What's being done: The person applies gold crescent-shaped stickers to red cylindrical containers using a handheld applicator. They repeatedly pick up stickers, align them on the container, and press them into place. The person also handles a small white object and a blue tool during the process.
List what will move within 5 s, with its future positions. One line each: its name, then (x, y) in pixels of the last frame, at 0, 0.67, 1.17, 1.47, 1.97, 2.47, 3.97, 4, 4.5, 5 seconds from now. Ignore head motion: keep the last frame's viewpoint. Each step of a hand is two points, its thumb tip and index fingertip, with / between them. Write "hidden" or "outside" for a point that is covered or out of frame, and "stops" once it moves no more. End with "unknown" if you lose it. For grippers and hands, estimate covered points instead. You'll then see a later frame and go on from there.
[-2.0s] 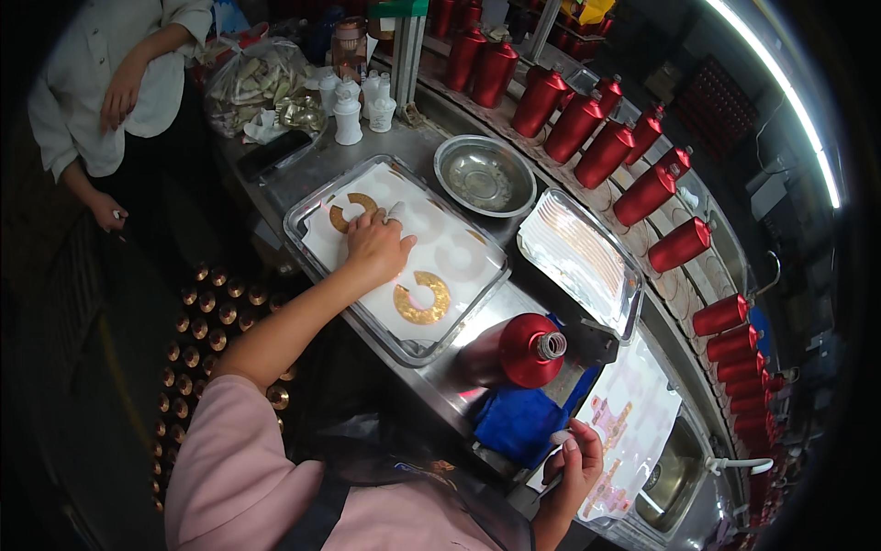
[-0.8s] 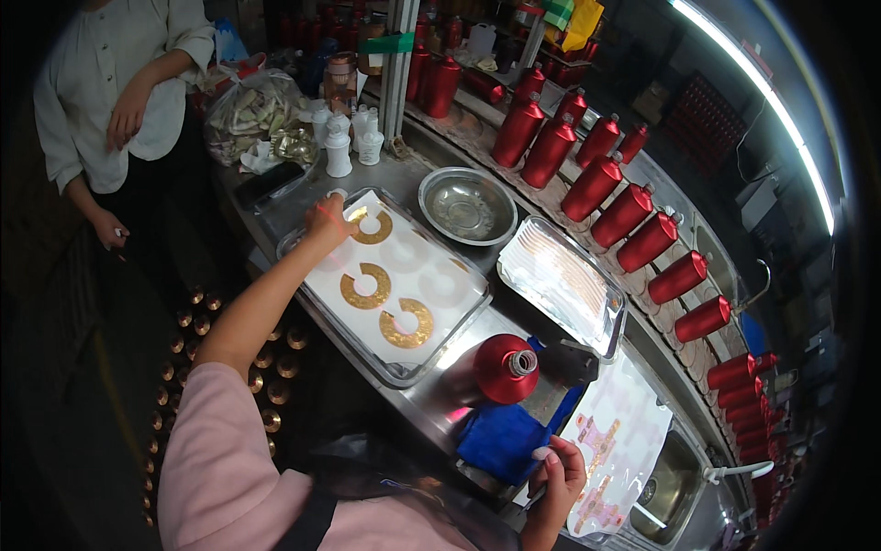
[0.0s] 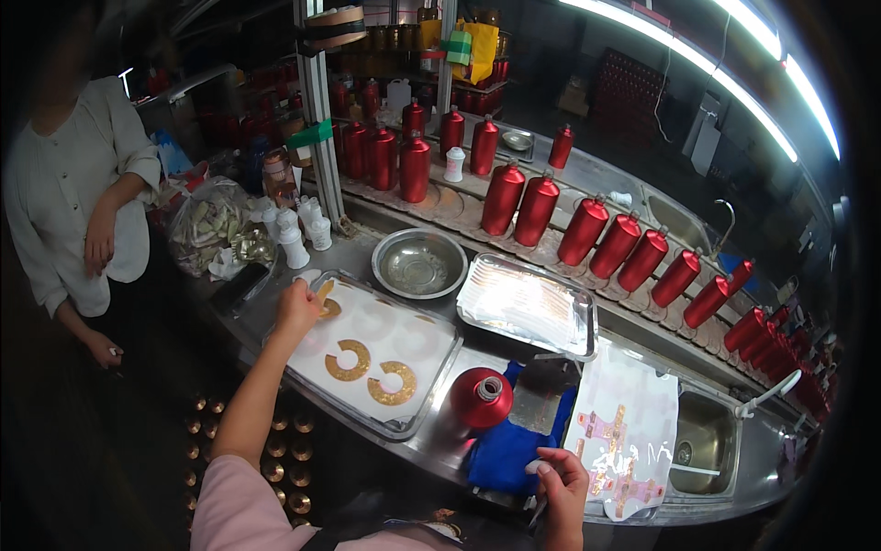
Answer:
gold crescent sticker: (326, 300) (343, 344) (333, 374) (356, 363) (364, 317) (374, 306) (390, 299) stops
red metal bottle: (478, 401) (478, 401) (478, 401) (478, 401) (478, 401) (478, 401) (402, 332) stops
dark blue scraper card: (538, 511) (404, 472) (376, 450) (360, 435) (382, 387) (405, 353) hidden hidden hidden hidden
left hand: (310, 297)/(311, 279) (318, 335)/(305, 290) (303, 377)/(299, 325) (328, 354)/(323, 316) (323, 310)/(328, 292) (346, 303)/(337, 303) (357, 296)/(367, 282) (363, 299)/(372, 284) stops
right hand: (540, 466)/(541, 450) (370, 417)/(361, 397) (344, 386)/(352, 368) (367, 379)/(378, 352) (387, 336)/(404, 292) (404, 310)/(418, 262) (381, 304)/(413, 269) (387, 306)/(418, 271) (389, 313)/(423, 270) (379, 317)/(418, 273)

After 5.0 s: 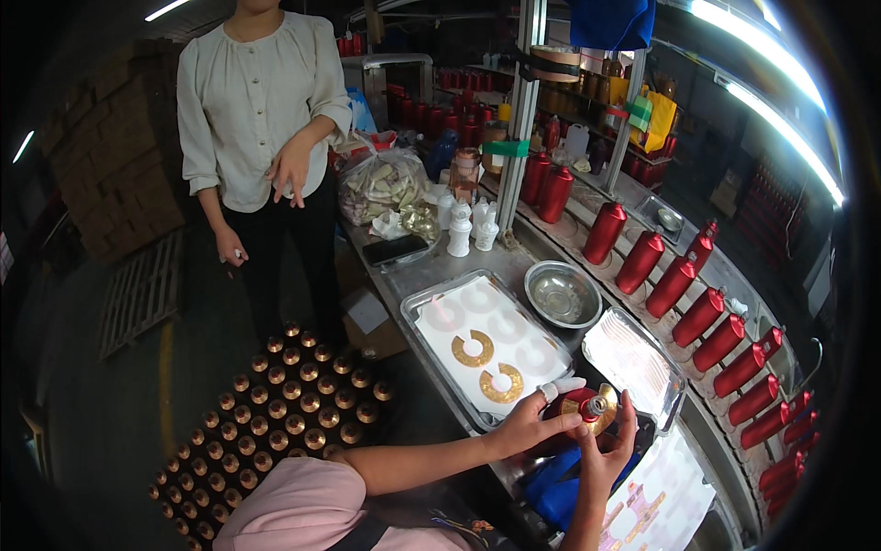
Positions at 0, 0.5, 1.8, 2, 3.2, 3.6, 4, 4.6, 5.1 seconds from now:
gold crescent sticker: (592, 415) (589, 416) (605, 447) stops
red metal bottle: (573, 416) (570, 418) (586, 440) stops
left hand: (575, 417)/(581, 386) (577, 421)/(583, 388) (593, 442)/(604, 412) (593, 441)/(603, 413) (596, 454)/(606, 418) (596, 452)/(606, 421) (595, 453)/(607, 420) (583, 478)/(586, 427) (582, 484)/(588, 440)
right hand: (579, 426)/(622, 394) (597, 426)/(625, 395) (605, 453)/(638, 423) (609, 451)/(639, 420) (602, 459)/(641, 424) (612, 456)/(640, 425) (617, 454)/(639, 426) (608, 458)/(637, 428) (614, 455)/(639, 427)

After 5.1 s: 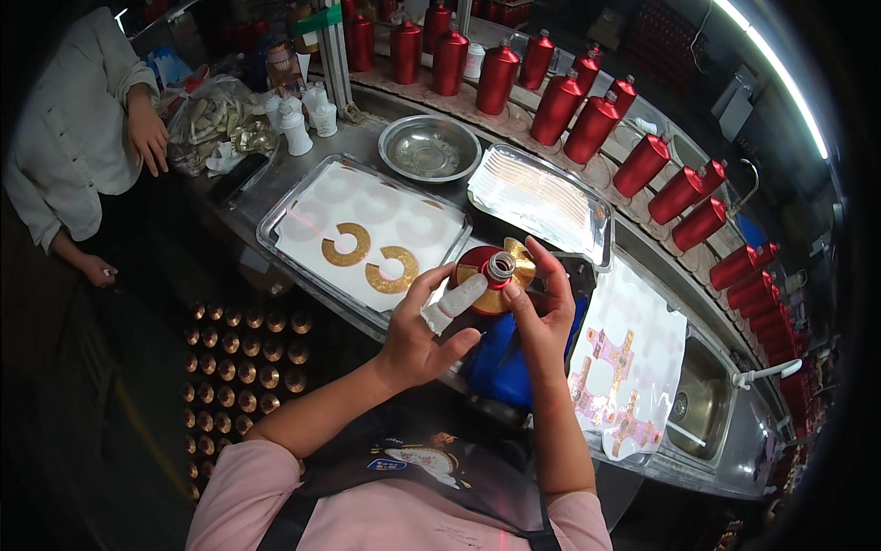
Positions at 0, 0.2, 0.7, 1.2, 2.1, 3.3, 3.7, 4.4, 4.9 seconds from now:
red metal bottle: (483, 278) (482, 279) (480, 285) (476, 289) (472, 299) (479, 296) stops
dark blue scraper card: hidden hidden hidden hidden (522, 341) (511, 357) hidden hidden hidden
left hand: (477, 334)/(461, 272) (487, 338)/(474, 280) (499, 331)/(487, 284) (493, 333)/(479, 272) (478, 338)/(496, 257) (481, 341)/(488, 256) (472, 286)/(491, 260) (478, 301)/(492, 262) (483, 298)/(498, 263)
right hand: (507, 283)/(530, 240) (511, 278)/(528, 239) (519, 273)/(529, 237) (522, 275)/(533, 236) (518, 289)/(544, 242) (511, 297)/(540, 248) (490, 304)/(533, 247) (493, 303)/(532, 245) (497, 306)/(534, 249)

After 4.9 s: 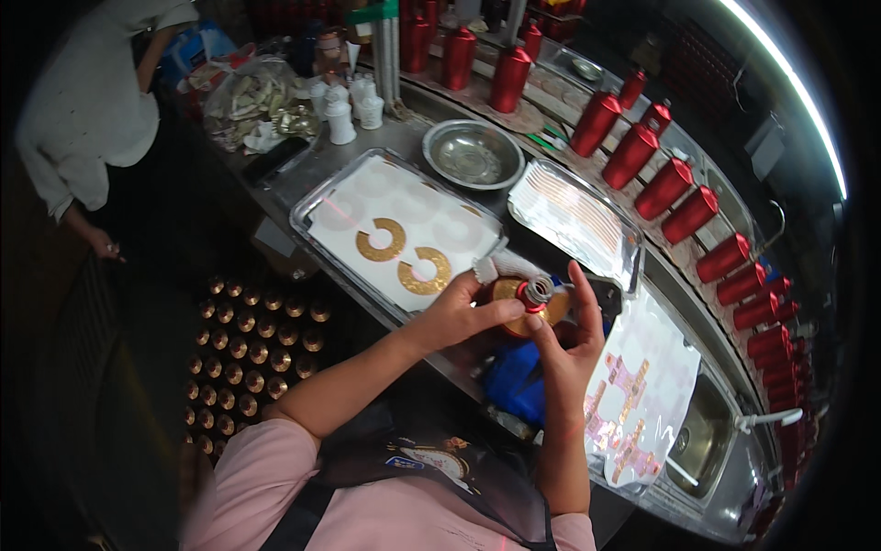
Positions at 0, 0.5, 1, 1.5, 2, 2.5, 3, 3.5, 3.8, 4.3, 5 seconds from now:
gold crescent sticker: (527, 304) (523, 298) (520, 310) (516, 317) (514, 322) (514, 307) (514, 307) (504, 300) (504, 296) (499, 294) (507, 302)
red metal bottle: (513, 309) (509, 302) (508, 313) (506, 320) (498, 327) (490, 322) (490, 322) (483, 308) (486, 301) (484, 302) (490, 309)
left hand: (517, 309)/(535, 276) (513, 352)/(516, 291) (513, 352)/(533, 273) (506, 332)/(525, 286) (515, 334)/(530, 283) (279, 113)/(277, 114) (473, 272)/(473, 219) (493, 299)/(509, 265) (512, 306)/(522, 268) (511, 304)/(519, 267) (516, 316)/(520, 278)
right hand: (529, 319)/(571, 267) (537, 315)/(571, 269) (541, 310)/(568, 264) (520, 333)/(545, 296) (531, 328)/(546, 296) (550, 332)/(558, 306) (557, 324)/(574, 295) (533, 310)/(550, 281) (529, 302)/(547, 277) (530, 302)/(544, 277) (539, 310)/(550, 284)

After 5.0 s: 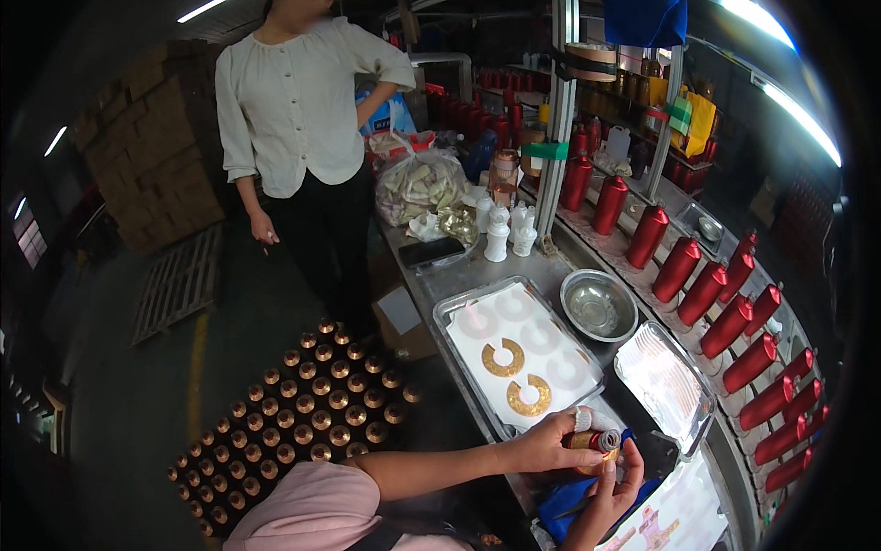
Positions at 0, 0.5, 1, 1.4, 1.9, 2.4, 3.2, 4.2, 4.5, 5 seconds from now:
dark blue scraper card: hidden hidden hidden (598, 503) (599, 486) (621, 485) (593, 490) (615, 494) (605, 495) (591, 494)
left hand: (595, 462)/(609, 433) (596, 461)/(610, 433) (596, 462)/(613, 433) (574, 463)/(604, 418) (568, 452)/(595, 422) (574, 462)/(601, 431) (573, 484)/(610, 436) (569, 484)/(607, 433) (570, 486)/(610, 434) (581, 483)/(612, 436)
right hand: (612, 461)/(629, 442) (615, 463)/(632, 441) (611, 470)/(628, 447) (645, 478)/(630, 464) (595, 480)/(615, 473) (619, 477)/(637, 473) (585, 487)/(591, 490) (602, 493)/(617, 490) (591, 495)/(603, 495) (582, 484)/(590, 483)

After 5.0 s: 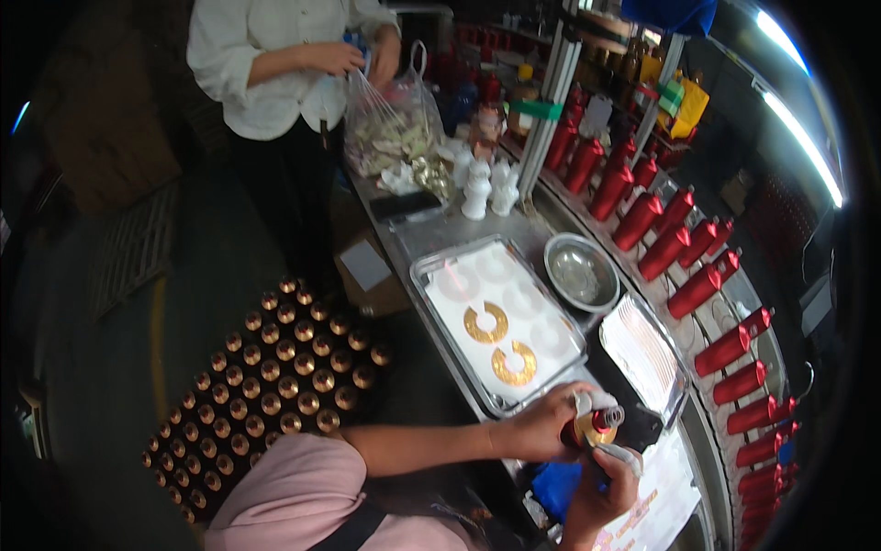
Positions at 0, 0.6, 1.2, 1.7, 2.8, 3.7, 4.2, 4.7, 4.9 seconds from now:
dark blue scraper card: (597, 466) (608, 467) (609, 465) (612, 468) (614, 478) (632, 460) (624, 469) (621, 450) (623, 454)
left hand: (584, 454)/(613, 411) (583, 453)/(608, 400) (585, 454)/(606, 400) (588, 460)/(602, 394) (587, 458)/(601, 396) (589, 457)/(605, 401) (587, 457)/(600, 396) (587, 452)/(609, 403) (586, 454)/(608, 405)
right hand: (587, 456)/(598, 456) (594, 458)/(606, 459) (594, 461)/(613, 452) (606, 460)/(624, 452) (615, 469)/(624, 464) (635, 448)/(642, 445) (625, 459)/(634, 452) (623, 440)/(635, 433) (626, 444)/(637, 438)

